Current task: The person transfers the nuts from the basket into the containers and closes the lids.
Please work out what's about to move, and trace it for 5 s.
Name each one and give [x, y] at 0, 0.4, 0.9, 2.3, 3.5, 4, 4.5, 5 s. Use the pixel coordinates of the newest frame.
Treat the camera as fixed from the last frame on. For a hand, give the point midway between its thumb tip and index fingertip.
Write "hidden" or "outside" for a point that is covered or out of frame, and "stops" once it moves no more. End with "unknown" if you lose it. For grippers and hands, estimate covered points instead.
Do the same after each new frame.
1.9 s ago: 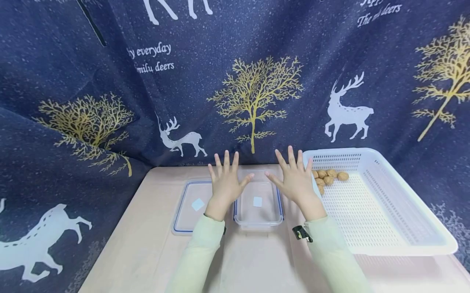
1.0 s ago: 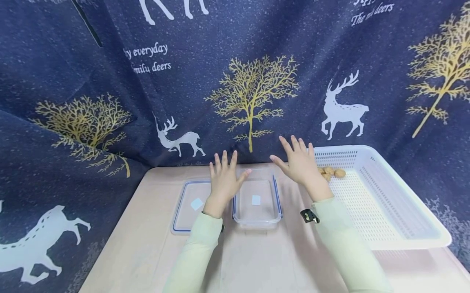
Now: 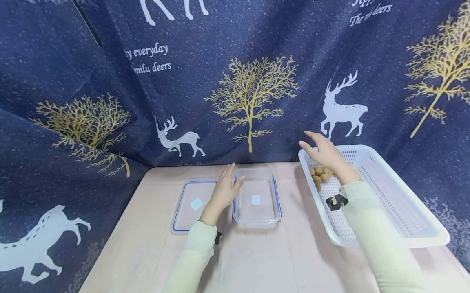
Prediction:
brown walnut: [339, 173] [339, 173] [339, 173] [339, 173] [338, 173] [339, 165] [339, 156] [332, 149]
left hand: [238, 170] [234, 174] [232, 180] [234, 192] stops
right hand: [303, 136] [320, 138] [335, 141] [341, 169] [342, 172] [342, 163] [342, 154] [337, 146]

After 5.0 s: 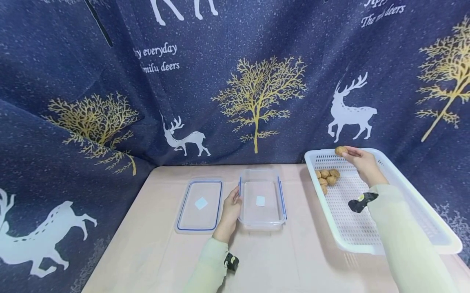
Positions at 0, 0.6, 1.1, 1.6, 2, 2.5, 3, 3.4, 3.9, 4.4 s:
brown walnut: [341, 151] [332, 145] [316, 139] [296, 136] [280, 142] [266, 156] [260, 173] [256, 185] [251, 195] [249, 203]
right hand: [344, 148] [335, 143] [319, 137] [300, 134] [282, 140] [269, 155] [262, 173] [257, 185] [253, 196] [251, 202]

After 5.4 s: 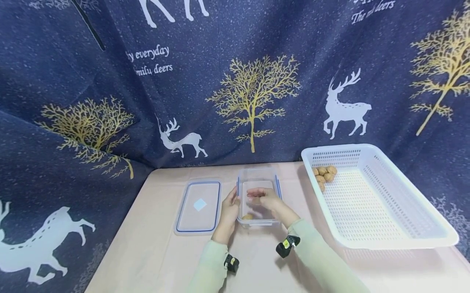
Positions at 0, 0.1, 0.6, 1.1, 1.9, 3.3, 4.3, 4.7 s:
right hand: [248, 196] [248, 193] [250, 175] [257, 151] [302, 131] [337, 162] [335, 171] [335, 171]

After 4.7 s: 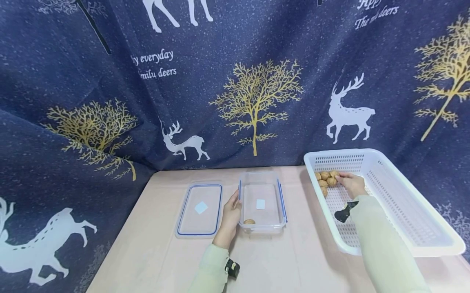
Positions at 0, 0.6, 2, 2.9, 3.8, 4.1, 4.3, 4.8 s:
brown walnut: [334, 175] [338, 171] [329, 151] [289, 146] [260, 178] [256, 190] [253, 195] [250, 207]
right hand: [338, 175] [342, 170] [330, 150] [294, 146] [263, 178] [258, 190] [256, 196] [252, 207]

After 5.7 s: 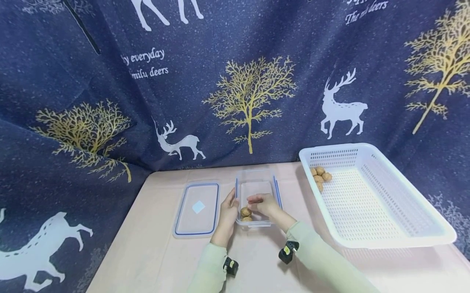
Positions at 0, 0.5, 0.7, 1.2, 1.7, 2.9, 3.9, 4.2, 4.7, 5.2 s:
right hand: [248, 204] [247, 183] [249, 172] [263, 149] [290, 134] [330, 163] [326, 176] [326, 176] [328, 175] [329, 170]

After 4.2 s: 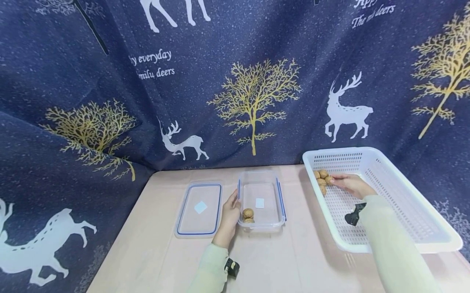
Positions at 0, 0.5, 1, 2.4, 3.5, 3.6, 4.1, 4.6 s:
brown walnut: [330, 180] [332, 179] [332, 175] [323, 160] [295, 152] [291, 153] [274, 158] [260, 169]
right hand: [329, 179] [331, 178] [333, 173] [325, 158] [299, 149] [295, 150] [276, 156] [262, 167]

